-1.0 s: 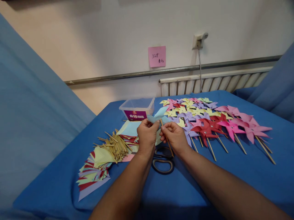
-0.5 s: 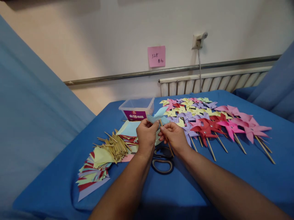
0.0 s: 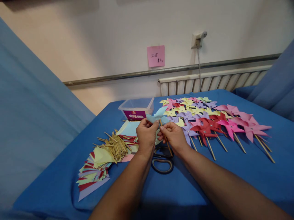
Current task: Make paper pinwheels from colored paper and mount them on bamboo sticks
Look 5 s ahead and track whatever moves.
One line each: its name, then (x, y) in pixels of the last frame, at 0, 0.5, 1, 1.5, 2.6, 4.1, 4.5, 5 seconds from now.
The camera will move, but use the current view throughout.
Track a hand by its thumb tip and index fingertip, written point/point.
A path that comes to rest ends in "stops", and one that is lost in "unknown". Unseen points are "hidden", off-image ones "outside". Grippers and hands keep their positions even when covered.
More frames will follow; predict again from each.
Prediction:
left hand: (159, 121)/(155, 122) (161, 121)/(159, 121) (162, 121)/(158, 122) (161, 121)/(158, 121) (168, 124)/(163, 120) (167, 125)/(162, 120) (157, 119)/(152, 118) (157, 118)/(153, 117)
right hand: (159, 126)/(163, 130) (159, 125)/(163, 129) (160, 125)/(163, 129) (162, 124)/(163, 128) (166, 120)/(168, 122) (164, 122)/(167, 125) (156, 130)/(159, 130) (157, 127)/(162, 132)

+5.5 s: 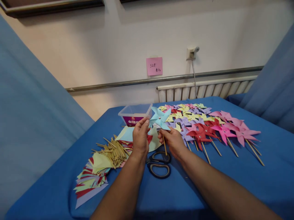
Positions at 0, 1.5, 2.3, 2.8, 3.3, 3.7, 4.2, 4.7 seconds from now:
light blue paper pinwheel on a bamboo stick: (160, 119) (164, 130) (159, 128) (160, 126) (159, 125) (158, 125) (164, 129) (163, 127)
left hand: (149, 121)/(147, 119) (164, 130)/(164, 126) (165, 130)/(162, 129) (159, 127)/(157, 126) (160, 128)/(158, 124) (159, 127)/(157, 126) (161, 127)/(162, 127) (163, 127)/(163, 128)
right hand: (160, 129)/(160, 131) (169, 123)/(165, 124) (164, 128)/(162, 124) (159, 134)/(165, 119) (158, 133)/(164, 120) (160, 132)/(162, 123) (164, 127)/(164, 126) (165, 126)/(164, 126)

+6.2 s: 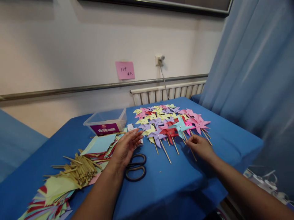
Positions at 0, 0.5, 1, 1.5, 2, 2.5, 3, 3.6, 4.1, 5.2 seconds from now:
left hand: (137, 132)/(138, 130) (141, 135)/(141, 132) (141, 136)/(142, 133) (142, 136)/(142, 134) (132, 132)/(130, 141) (134, 140)/(132, 146) (134, 139)/(132, 145) (131, 119)/(130, 127) (128, 105)/(101, 88) (127, 112)/(109, 99)
right hand: (185, 141)/(190, 144) (189, 140)/(191, 144) (190, 141)/(192, 145) (191, 142)/(193, 146) (193, 138)/(196, 146) (116, 185)/(126, 181) (125, 161)/(130, 165) (154, 112)/(154, 120) (157, 101)/(172, 82) (160, 107)/(165, 94)

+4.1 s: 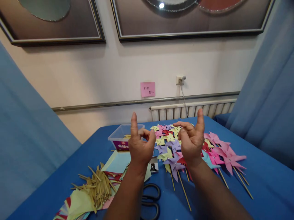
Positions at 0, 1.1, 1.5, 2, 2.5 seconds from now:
left hand: (153, 132)/(132, 115) (149, 133)/(135, 118) (162, 137)/(151, 125) (175, 179)/(173, 175) (187, 180)/(182, 184)
right hand: (182, 130)/(200, 111) (182, 130)/(189, 116) (180, 128)/(185, 113) (218, 156)/(212, 149) (236, 169)/(238, 171)

